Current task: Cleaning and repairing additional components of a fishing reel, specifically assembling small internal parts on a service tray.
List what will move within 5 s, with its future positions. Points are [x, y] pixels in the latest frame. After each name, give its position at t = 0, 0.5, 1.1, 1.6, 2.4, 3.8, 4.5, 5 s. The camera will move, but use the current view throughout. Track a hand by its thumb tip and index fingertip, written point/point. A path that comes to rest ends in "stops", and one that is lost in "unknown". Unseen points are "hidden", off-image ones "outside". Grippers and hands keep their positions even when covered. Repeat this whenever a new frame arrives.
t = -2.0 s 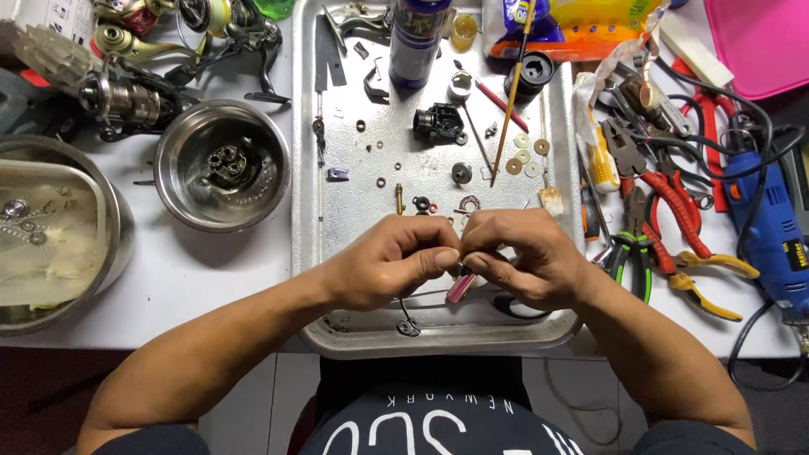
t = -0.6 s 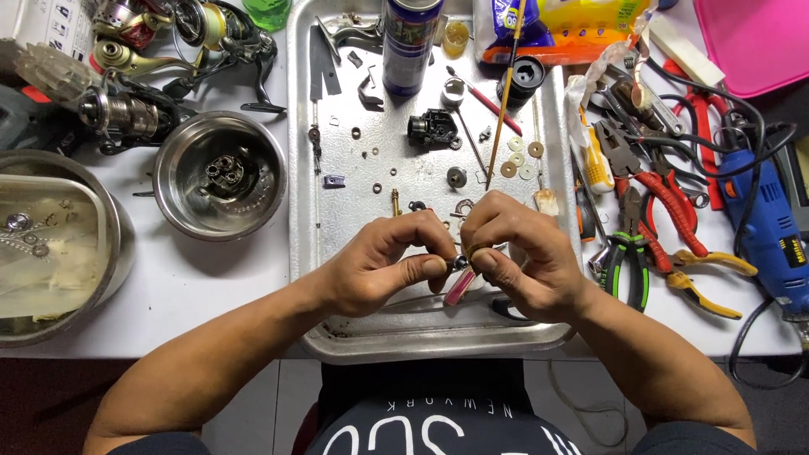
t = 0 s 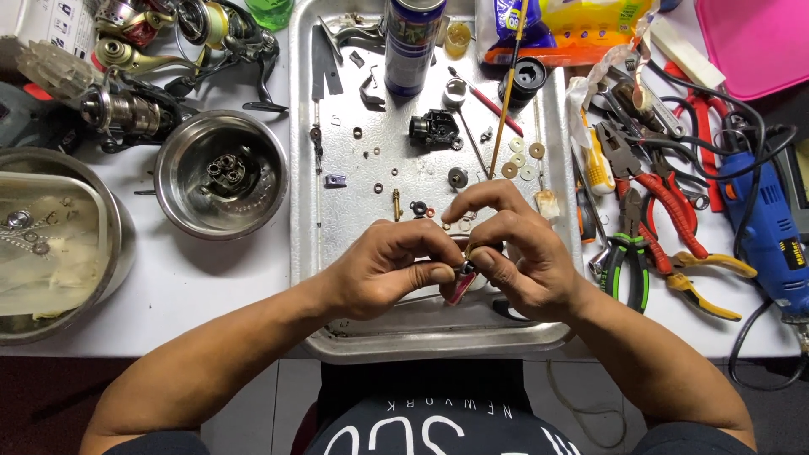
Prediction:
curved reel bail wire with black end fittings: [465, 268] [465, 260] [464, 260] [461, 257] [452, 224] [452, 252] [456, 258] [457, 258]
small olive-brown piece of sandpaper: [469, 257] hidden hidden hidden [504, 203] hidden hidden [464, 248]
left hand: [453, 273]/[464, 272] [456, 271]/[465, 268] [452, 267]/[461, 269] [450, 267]/[462, 269] [434, 228]/[453, 241] [441, 246]/[449, 251] [446, 248]/[457, 257] [448, 246]/[457, 256]
right hand: [481, 252]/[470, 256] [478, 251]/[471, 255] [478, 251]/[471, 258] [475, 250]/[472, 256] [513, 210]/[508, 204] [470, 251]/[460, 246] [480, 241]/[468, 237] [472, 249]/[468, 239]

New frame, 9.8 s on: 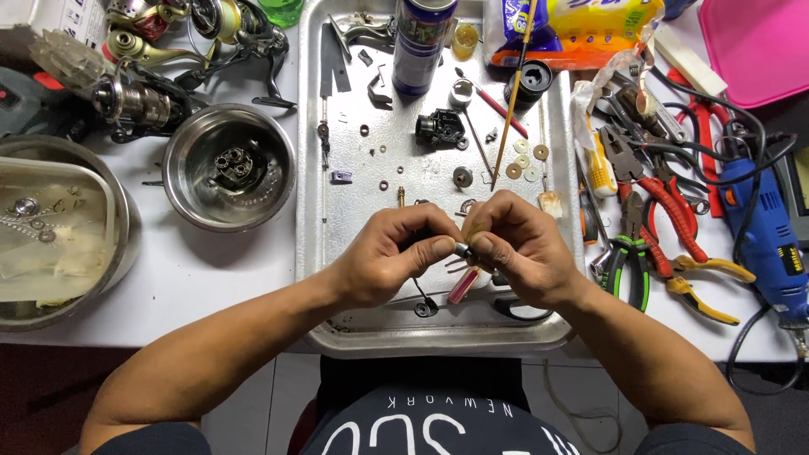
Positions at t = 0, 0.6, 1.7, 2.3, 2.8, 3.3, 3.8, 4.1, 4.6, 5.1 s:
curved reel bail wire with black end fittings: [463, 250] [461, 247] [459, 239] [456, 240] [463, 243] [465, 229] [469, 209] [467, 207] [465, 208] [468, 216]
small olive-brown piece of sandpaper: [471, 240] [470, 237] [469, 231] [483, 223] [479, 223] [507, 183] [544, 186] [541, 206] [528, 216] [477, 269]
left hand: [456, 238]/[468, 243] [453, 236]/[465, 244] [447, 224]/[460, 231] [443, 229]/[457, 237] [444, 240]/[463, 242] [438, 232]/[446, 225] [463, 276]/[469, 265] [467, 276]/[477, 264] [467, 289]/[467, 277] [464, 285]/[469, 272]
right hand: [476, 236]/[477, 240] [474, 233]/[475, 236] [476, 229]/[472, 228] [487, 230]/[486, 221] [487, 220]/[479, 220] [514, 183]/[505, 194] [552, 190]/[544, 186] [539, 211]/[539, 205] [530, 226]/[528, 222] [481, 271]/[477, 265]

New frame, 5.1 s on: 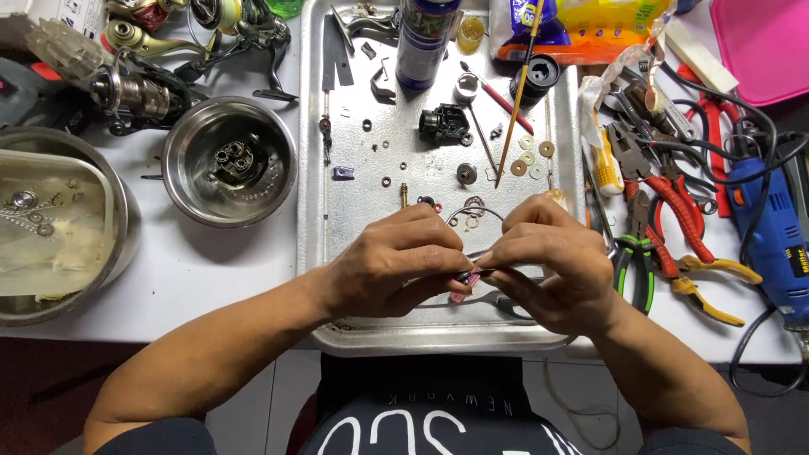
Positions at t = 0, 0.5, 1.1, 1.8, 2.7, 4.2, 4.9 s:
curved reel bail wire with black end fittings: [473, 215] [469, 217] [470, 262] [472, 275] [475, 292] stops
left hand: [468, 285]/[473, 272] [462, 281]/[475, 267] [470, 288]/[477, 282] [464, 288]/[475, 288] [467, 287]/[462, 293] stops
right hand: [485, 271]/[482, 265] [472, 266]/[474, 263] [468, 277]/[470, 277] [476, 277]/[480, 277] [469, 281]/[475, 278] [475, 277]/[475, 271] [471, 277]/[476, 271]

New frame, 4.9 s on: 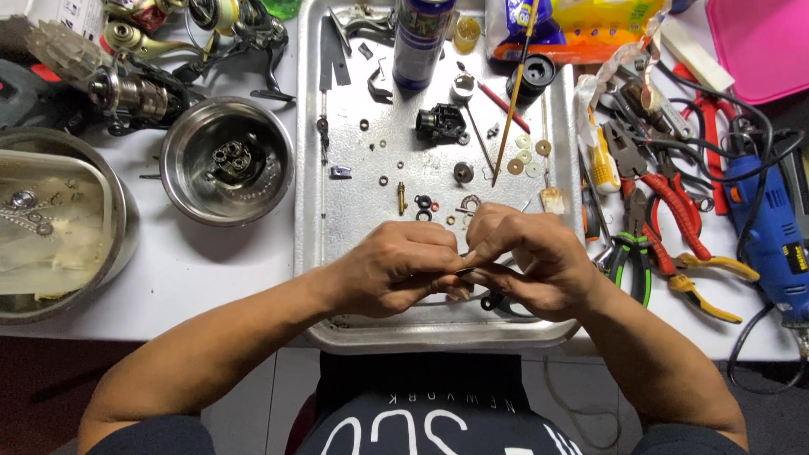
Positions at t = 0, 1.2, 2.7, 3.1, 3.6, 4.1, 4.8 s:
curved reel bail wire with black end fittings: [473, 288] [460, 276] [461, 261] [460, 259] [460, 244] [462, 240] [461, 251]
small olive-brown piece of sandpaper: [465, 270] [467, 271] [470, 254] [469, 254] [501, 209] [499, 219] [476, 236]
left hand: [460, 280]/[455, 291] [466, 287]/[473, 279] [462, 269]/[463, 266] [460, 268]/[462, 264] [454, 252]/[456, 255] [454, 248]/[463, 251] [459, 263]/[461, 260]
right hand: [467, 273]/[471, 267] [471, 274]/[476, 267] [470, 257]/[475, 259] [468, 257]/[472, 262] [498, 218]/[499, 219] [491, 224]/[494, 219] [474, 243]/[475, 246]

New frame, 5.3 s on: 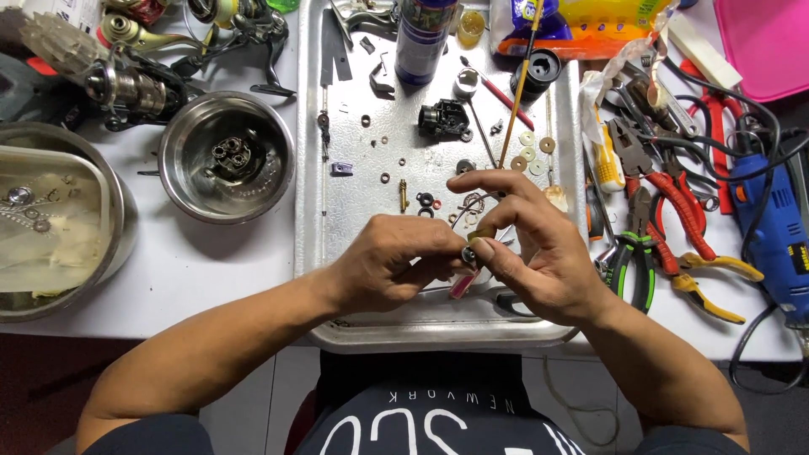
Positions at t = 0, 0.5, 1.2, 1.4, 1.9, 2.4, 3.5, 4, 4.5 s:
curved reel bail wire with black end fittings: [469, 254] [470, 257] [470, 255] [470, 252] [469, 253] [468, 244] [462, 227] [465, 235] [472, 252]
small olive-brown piece of sandpaper: [482, 235] [477, 236] [476, 228] [475, 228] [474, 228] [475, 222] [515, 202] [485, 221] [479, 227]
left hand: [462, 262]/[465, 265] [462, 269]/[467, 268] [462, 270]/[463, 268] [460, 265]/[468, 260] [456, 263]/[457, 265] [459, 257]/[461, 260] [455, 245]/[457, 248] [454, 245]/[460, 247] [461, 260]/[458, 270]
right hand: [480, 243]/[481, 246] [476, 241]/[477, 245] [474, 237]/[476, 240] [475, 235]/[477, 239] [472, 237]/[475, 238] [474, 232]/[474, 231] [514, 211]/[513, 214] [485, 230]/[483, 234] [479, 235]/[474, 236]

